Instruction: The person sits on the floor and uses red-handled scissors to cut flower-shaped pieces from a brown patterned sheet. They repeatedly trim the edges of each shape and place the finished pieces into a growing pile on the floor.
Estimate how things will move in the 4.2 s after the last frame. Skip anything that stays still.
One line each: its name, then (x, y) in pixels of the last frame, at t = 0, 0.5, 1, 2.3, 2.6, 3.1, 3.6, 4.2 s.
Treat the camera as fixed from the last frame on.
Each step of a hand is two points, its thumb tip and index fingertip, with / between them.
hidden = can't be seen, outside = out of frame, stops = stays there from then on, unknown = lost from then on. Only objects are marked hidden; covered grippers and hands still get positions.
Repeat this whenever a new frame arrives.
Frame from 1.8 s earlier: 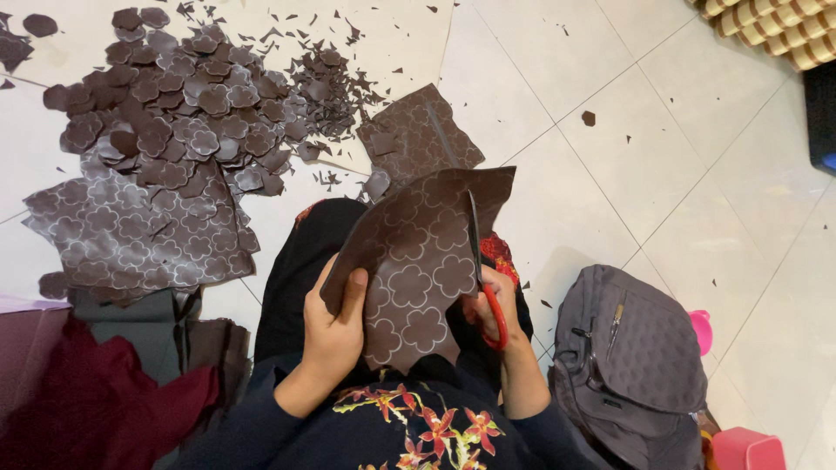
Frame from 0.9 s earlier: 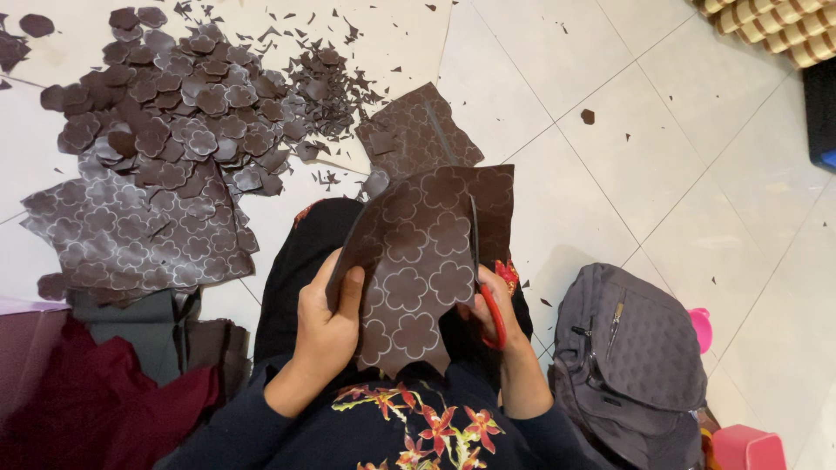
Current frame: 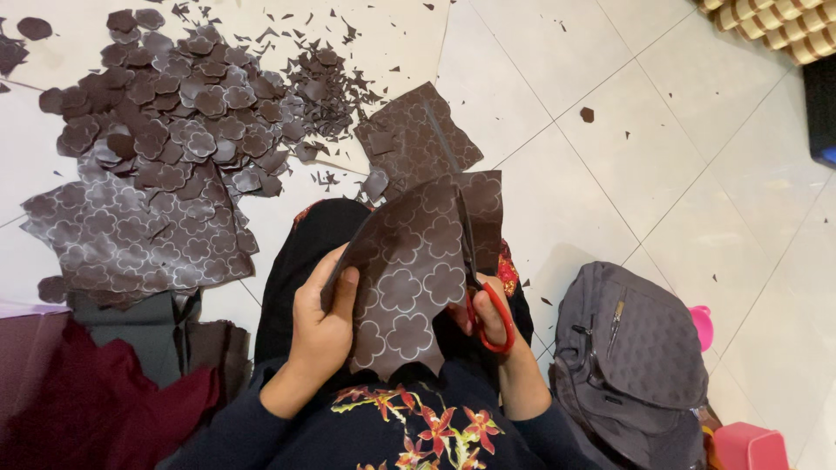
red-handled scissors: (477, 287) (479, 288) (478, 288) (481, 280) (473, 281) (487, 278) (472, 322) (472, 321)
brown flower-patterned sheet: (402, 277) (407, 281) (409, 283) (413, 285) (408, 286) (392, 269) (401, 232) (410, 234)
left hand: (355, 269)/(363, 244) (360, 273)/(369, 246) (363, 277)/(372, 250) (366, 278)/(376, 252) (364, 276)/(371, 251) (349, 261)/(350, 241) (349, 232)/(355, 208) (359, 238)/(365, 207)
right hand: (484, 294)/(453, 304) (490, 293)/(452, 313) (491, 296)/(446, 308) (492, 289)/(450, 309) (490, 283)/(457, 312) (498, 294)/(456, 292) (485, 348)/(445, 323) (490, 347)/(456, 341)

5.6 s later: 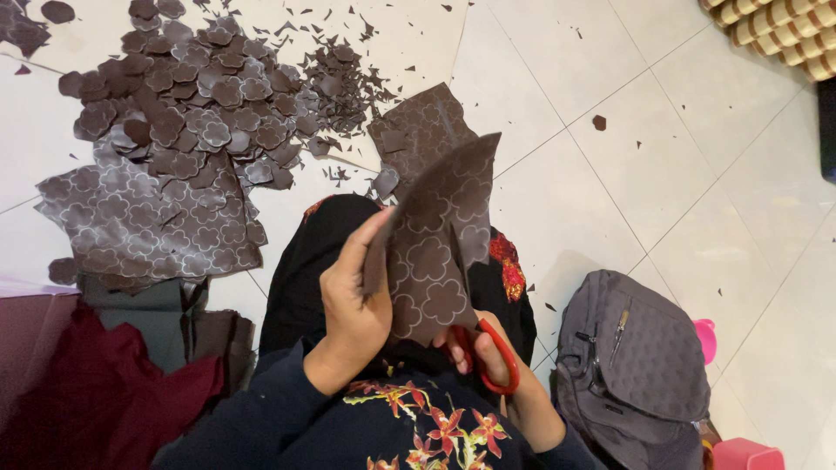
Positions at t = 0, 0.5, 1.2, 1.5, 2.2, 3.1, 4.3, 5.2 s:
red-handled scissors: (481, 339) (475, 343) (473, 343) (473, 345) (479, 339) (476, 313) (479, 310) (483, 316)
brown flower-patterned sheet: (431, 245) (427, 242) (428, 246) (428, 246) (425, 248) (427, 255) (435, 278) (438, 289)
left hand: (381, 252)/(386, 212) (382, 251)/(385, 216) (383, 256)/(386, 222) (385, 258)/(388, 223) (383, 257)/(391, 224) (389, 261)/(393, 228) (399, 270)/(407, 239) (405, 276)/(411, 248)
right hand: (491, 337)/(444, 344) (478, 337)/(446, 339) (472, 335)/(445, 340) (472, 335)/(445, 342) (483, 339)/(441, 332) (489, 335)/(454, 338) (485, 330)/(443, 315) (490, 322)/(447, 308)

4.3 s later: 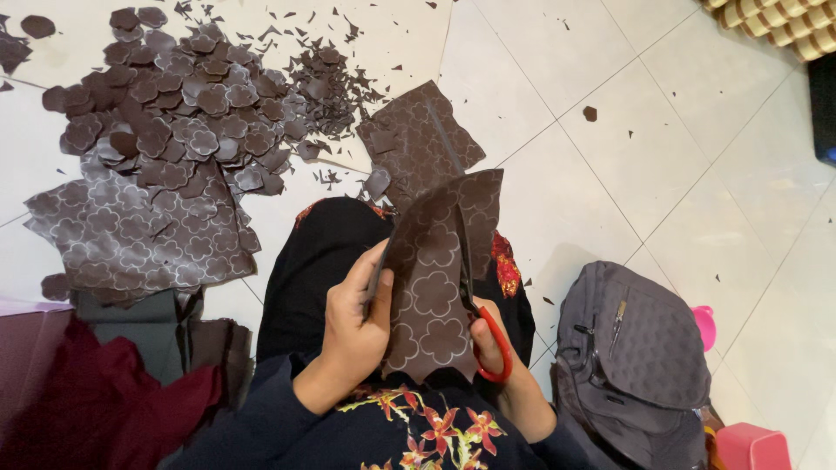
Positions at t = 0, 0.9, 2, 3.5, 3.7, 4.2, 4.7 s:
red-handled scissors: (475, 307) (480, 312) (481, 306) (470, 287) (459, 298) (465, 311) (468, 311)
brown flower-patterned sheet: (428, 277) (433, 287) (437, 295) (410, 261) (418, 247) (420, 307) (414, 315)
left hand: (392, 270)/(399, 239) (399, 277)/(403, 248) (405, 286)/(411, 258) (360, 260)/(330, 189) (407, 261)/(392, 191) (421, 244)/(414, 243) (419, 252)/(416, 244)
right hand: (482, 327)/(441, 313) (488, 318)/(445, 306) (485, 315)/(441, 305) (478, 314)/(450, 314) (473, 324)/(444, 327) (484, 336)/(468, 345) (466, 334)/(464, 334)

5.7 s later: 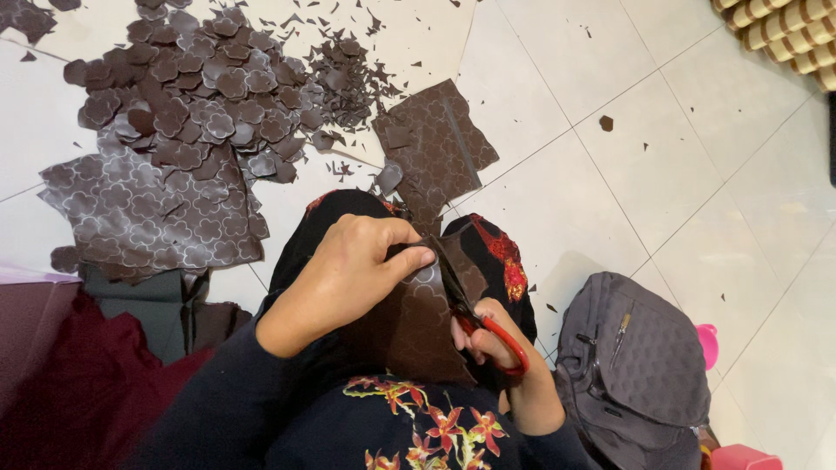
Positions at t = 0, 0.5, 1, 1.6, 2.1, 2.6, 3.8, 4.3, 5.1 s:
red-handled scissors: (468, 313) (460, 315) (456, 318) (454, 313) (445, 327) (437, 327) (442, 324) (443, 321) (485, 267)
brown flower-patterned sheet: (411, 320) (402, 321) (393, 324) (385, 322) (368, 332) (362, 338) (367, 337) (365, 337) (385, 309)
brown flower-patterned strip: hidden hidden hidden hidden hidden hidden hidden (435, 263) (425, 225)
left hand: (428, 254)/(413, 253) (424, 250)/(409, 250) (423, 264)/(414, 250) (423, 262)/(415, 250) (404, 284)/(401, 284) (402, 297)/(405, 292) (408, 290)/(417, 281) (407, 286)/(416, 281) (405, 232)/(411, 212)
right hand: (482, 338)/(465, 348) (475, 335)/(461, 353) (477, 338)/(447, 354) (468, 326)/(444, 349) (493, 344)/(434, 373) (489, 326)/(439, 378) (474, 339)/(436, 347) (491, 331)/(443, 366) (506, 262)/(468, 285)

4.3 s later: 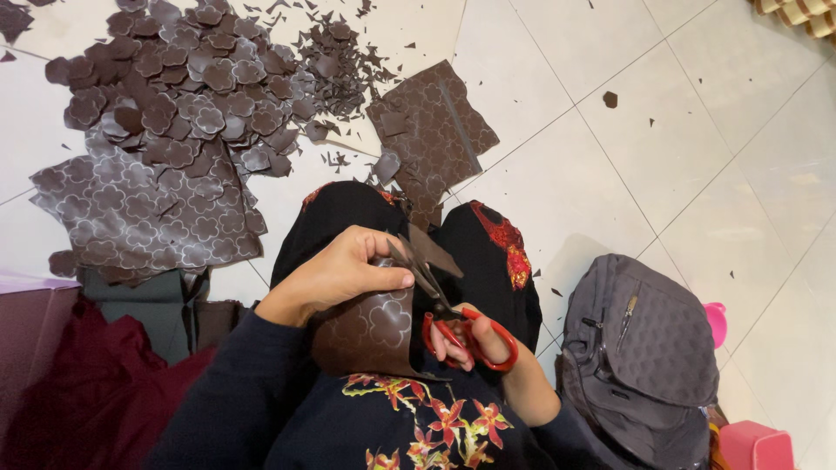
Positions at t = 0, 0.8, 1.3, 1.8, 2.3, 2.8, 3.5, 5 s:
red-handled scissors: (447, 311) (488, 254) (475, 248) (473, 247) (471, 248) (470, 249) (469, 246) (470, 260)
brown flower-patterned sheet: (368, 330) (324, 286) stops
brown flower-patterned strip: (436, 253) (425, 213) (425, 213) (431, 210) (432, 207) (434, 207) (421, 182) (384, 232)
left hand: (408, 278)/(417, 272) (405, 221)/(410, 201) (425, 235)/(416, 220) (432, 225)/(417, 209) (436, 230)/(421, 204) (435, 236)/(433, 221) (416, 180)/(413, 168) (404, 232)/(411, 199)
right hand: (495, 321)/(448, 356) (509, 248)/(471, 273) (490, 245)/(461, 270) (484, 244)/(459, 268) (481, 244)/(458, 269) (478, 246)/(457, 272) (474, 247)/(449, 268) (464, 286)/(434, 269)

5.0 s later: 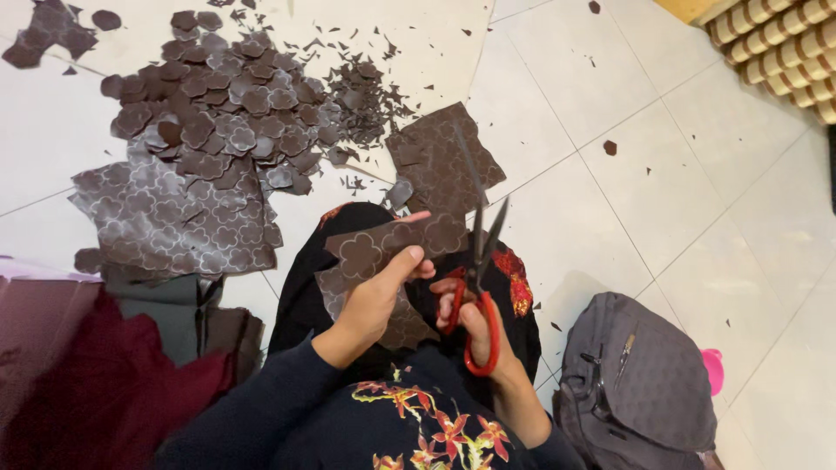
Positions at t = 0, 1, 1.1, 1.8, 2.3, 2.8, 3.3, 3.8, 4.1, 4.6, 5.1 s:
red-handled scissors: (474, 285) (454, 305) (454, 305) (456, 303) (459, 304) (458, 305) (455, 310) (453, 306) (470, 308) (468, 304) (459, 306)
brown flower-patterned strip: (402, 243) (421, 250) (420, 250) (419, 251) (416, 251) (415, 251) (409, 257) (404, 256) (394, 252) stops
left hand: (415, 252)/(423, 222) (438, 258)/(434, 219) (439, 258)/(433, 222) (437, 259)/(430, 219) (437, 257)/(428, 219) (436, 257)/(427, 222) (430, 262)/(435, 211) (427, 261)/(434, 217) (437, 265)/(431, 211) (431, 255)/(430, 252) (432, 254)/(430, 260)
right hand: (467, 309)/(439, 292) (468, 344)/(429, 316) (470, 344)/(432, 321) (477, 344)/(442, 330) (479, 344)/(449, 335) (477, 344)/(451, 338) (473, 349)/(450, 345) (474, 346)/(436, 339) (494, 345)/(437, 328) (472, 344)/(437, 316) (463, 345)/(426, 310)

